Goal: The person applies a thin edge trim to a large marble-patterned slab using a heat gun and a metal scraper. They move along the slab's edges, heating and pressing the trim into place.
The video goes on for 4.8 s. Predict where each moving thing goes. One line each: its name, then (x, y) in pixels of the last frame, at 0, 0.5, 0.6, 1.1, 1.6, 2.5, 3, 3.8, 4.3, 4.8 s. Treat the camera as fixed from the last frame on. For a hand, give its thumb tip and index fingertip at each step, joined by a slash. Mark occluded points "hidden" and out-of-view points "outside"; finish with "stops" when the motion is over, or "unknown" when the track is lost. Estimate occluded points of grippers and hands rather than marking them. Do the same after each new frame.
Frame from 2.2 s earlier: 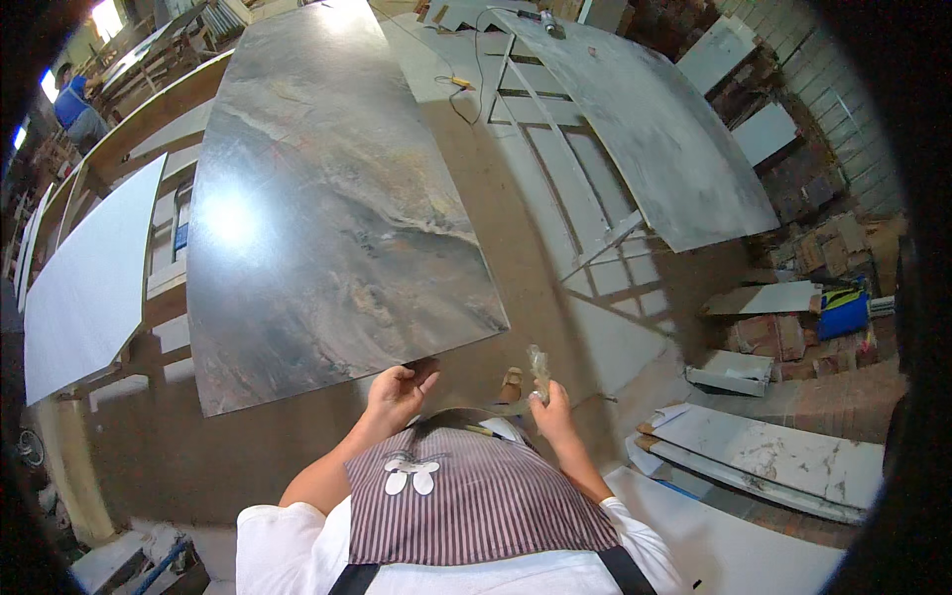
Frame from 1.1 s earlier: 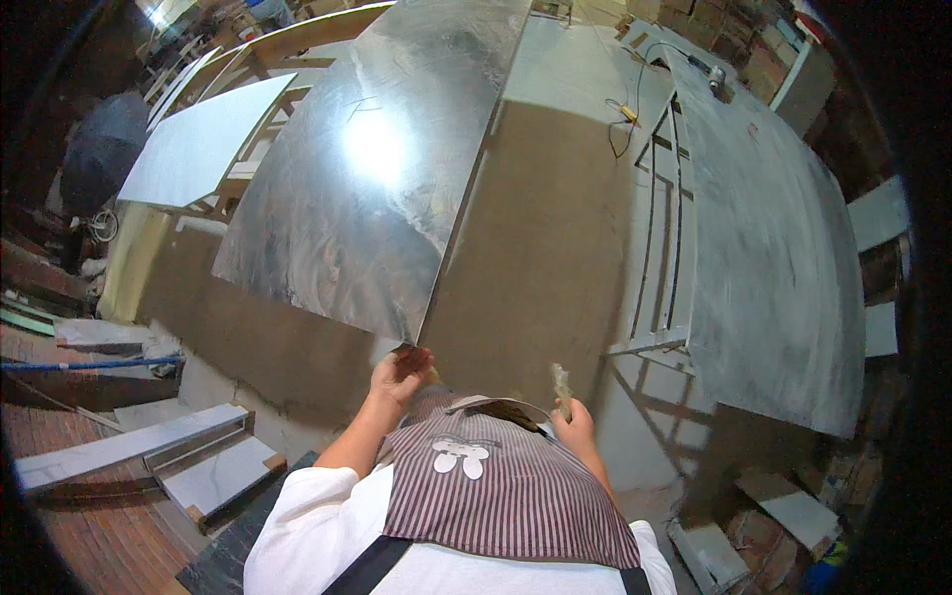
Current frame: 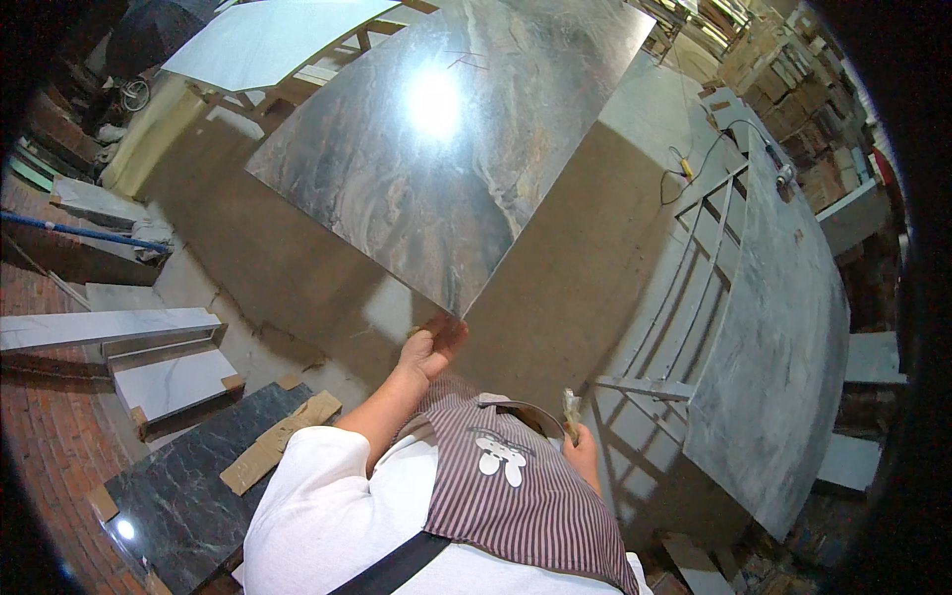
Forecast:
left hand: (438, 315)/(442, 315) (439, 316)/(441, 316) (439, 316)/(443, 315) (445, 317)/(448, 314) (448, 323)/(452, 320) (449, 319)/(452, 318) (450, 319)/(457, 319) (447, 321)/(458, 319) (422, 309)/(440, 312) (441, 345)/(456, 350)

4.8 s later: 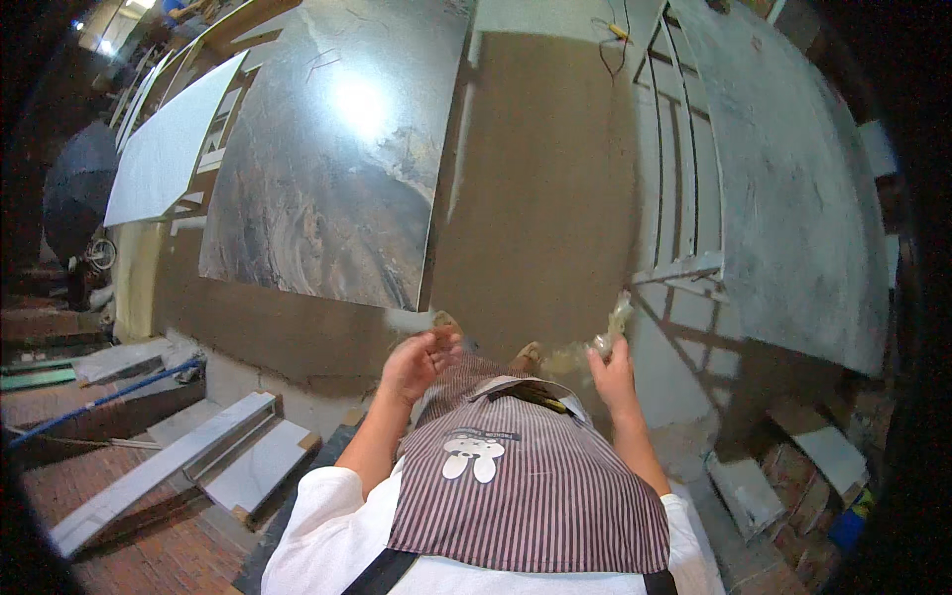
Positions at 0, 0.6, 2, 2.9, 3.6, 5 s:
crumpled wad of yellowish clear tape: (610, 330) (418, 373) (386, 386) (386, 374) (399, 365) (395, 368)
left hand: (428, 337)/(448, 333) (392, 401)/(393, 378) (372, 399)/(375, 382) stops
right hand: (591, 352)/(606, 335) (483, 345)/(474, 345) (414, 288)/(403, 290) (416, 281)/(415, 276) (423, 250)/(419, 249) (437, 157)/(425, 168)

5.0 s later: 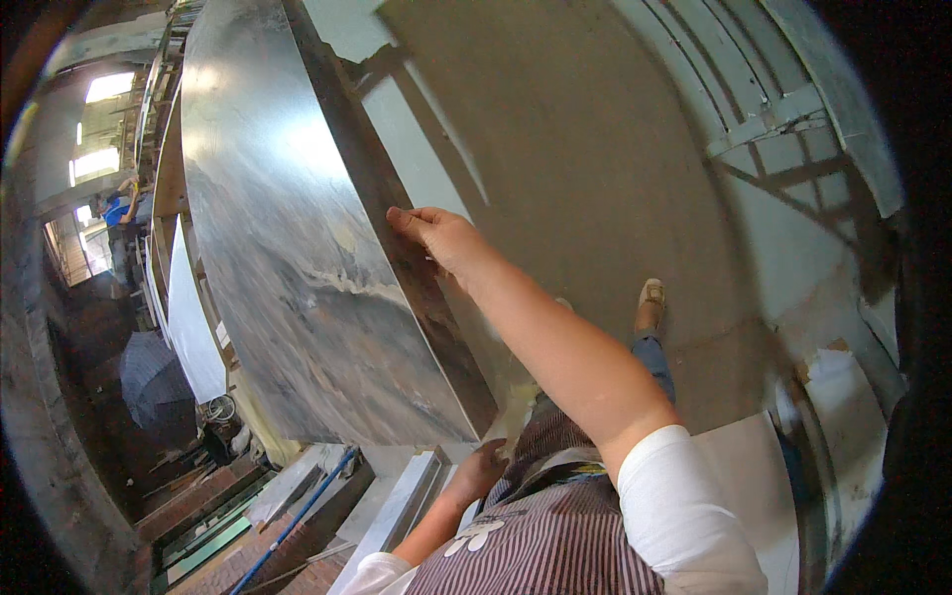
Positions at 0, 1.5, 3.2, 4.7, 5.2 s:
crumpled wad of yellowish clear tape: (515, 416) hidden hidden (540, 387) (546, 312)
long strip of clear tape: hidden (431, 333) (438, 336) (488, 192) (496, 137)
left hand: (506, 464)/(504, 443) (508, 453)/(509, 427) (511, 458)/(509, 435) (530, 431)/(523, 402) (571, 360)/(532, 330)
right hand: (386, 212)/(391, 225) (492, 421)/(484, 398) (499, 408)/(503, 396) (591, 201)/(589, 197) (648, 169)/(649, 170)

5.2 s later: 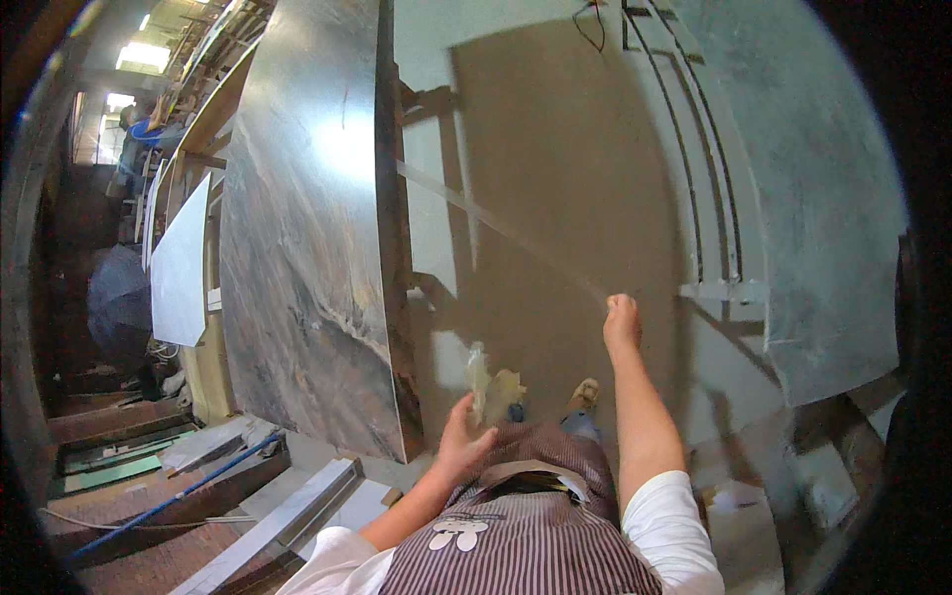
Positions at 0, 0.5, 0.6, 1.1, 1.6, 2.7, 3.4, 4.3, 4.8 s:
crumpled wad of yellowish clear tape: (486, 387) (479, 201) (480, 175) (492, 109) (571, 75) outside outside outside outside
long strip of clear tape: (503, 231) (536, 214) (540, 214) (473, 110) (486, 39) outside hidden hidden hidden
left hand: (492, 429)/(472, 396) (484, 180)/(459, 182) (471, 148)/(450, 158) (509, 122)/(503, 125) (521, 64)/(508, 77) outside outside outside outside
right hand: (612, 300)/(614, 301) (662, 297)/(664, 299) (672, 300)/(673, 302) (586, 152)/(582, 159) (576, 41)/(571, 45) outside outside outside outside

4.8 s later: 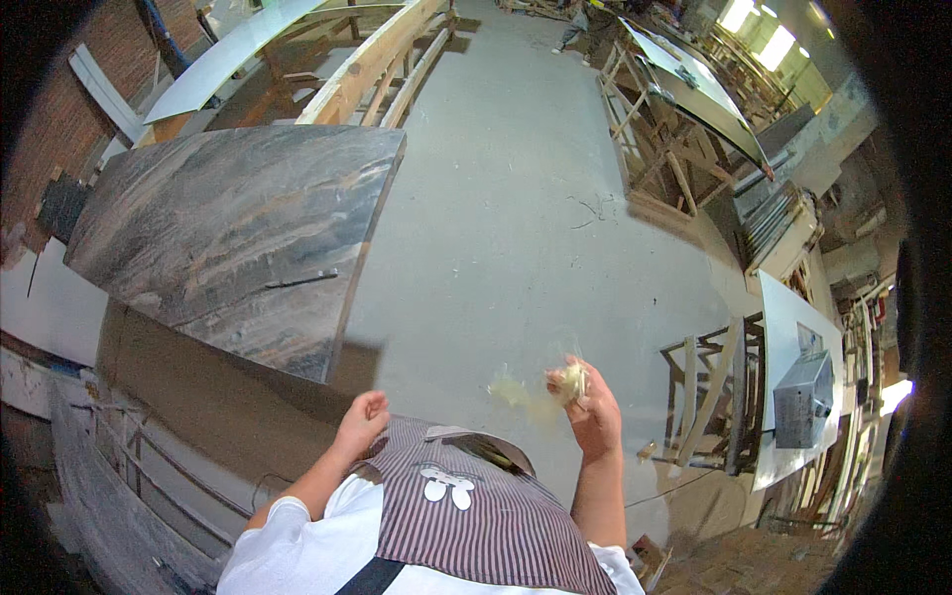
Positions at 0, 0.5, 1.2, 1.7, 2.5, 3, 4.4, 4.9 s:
crumpled wad of yellowish clear tape: (562, 385) (671, 320) (550, 305) (545, 327) (498, 347) (502, 325) (561, 394) (499, 371)
left hand: (390, 415)/(378, 391) (550, 382)/(533, 323) (521, 298)/(506, 278) (549, 352)/(544, 308) (475, 355)/(474, 322) (496, 403)/(502, 352) (440, 282)/(481, 286) (431, 278)/(455, 281)
right hand: (585, 396)/(570, 357) (733, 359)/(704, 283) (602, 333)/(604, 314) (552, 344)/(555, 305) (601, 330)/(577, 325) (570, 341)/(542, 321) (573, 344)/(557, 342) (510, 394)/(510, 340)

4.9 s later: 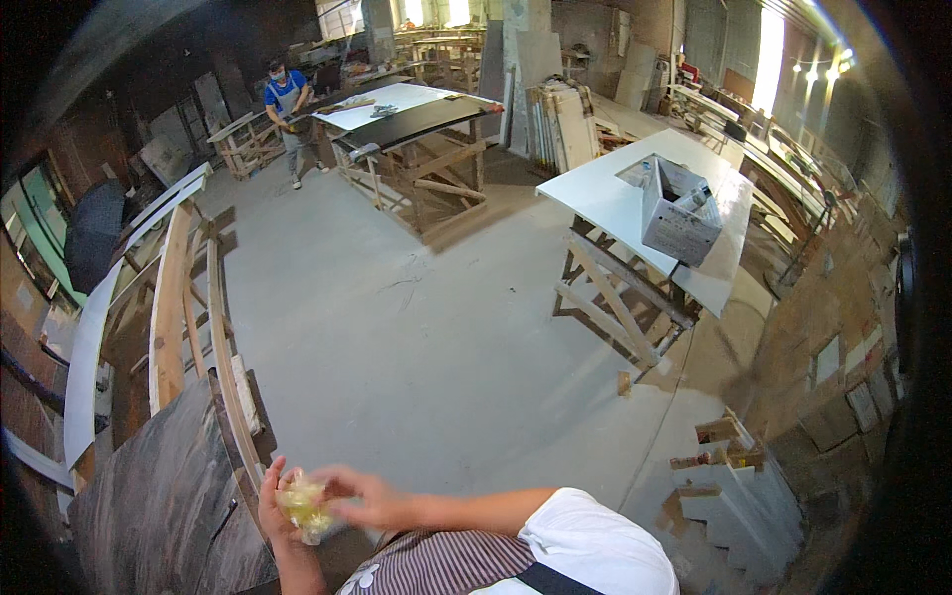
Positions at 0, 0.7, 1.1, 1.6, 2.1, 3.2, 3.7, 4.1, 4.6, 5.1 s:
crumpled wad of yellowish clear tape: (303, 504) (407, 453) (416, 452) (529, 387) (602, 321) (706, 290) (706, 290) hidden hidden hidden
left hand: (256, 474)/(276, 462) (379, 515)/(376, 445) (345, 433)/(341, 395) (512, 394)/(510, 370) (585, 304)/(582, 289) (584, 317)/(582, 318) (564, 361)/(572, 371) (490, 447)/(500, 449) (439, 536)/(449, 530) (369, 584)/(379, 576)
right hand: (336, 510)/(315, 475) (407, 390)/(386, 380) (422, 460)/(414, 411) (559, 379)/(565, 363) (630, 323)/(632, 319) (724, 305)/(731, 303) (622, 324)/(617, 322) (546, 364)/(544, 362) (452, 455)/(454, 453) (317, 472)/(315, 474)

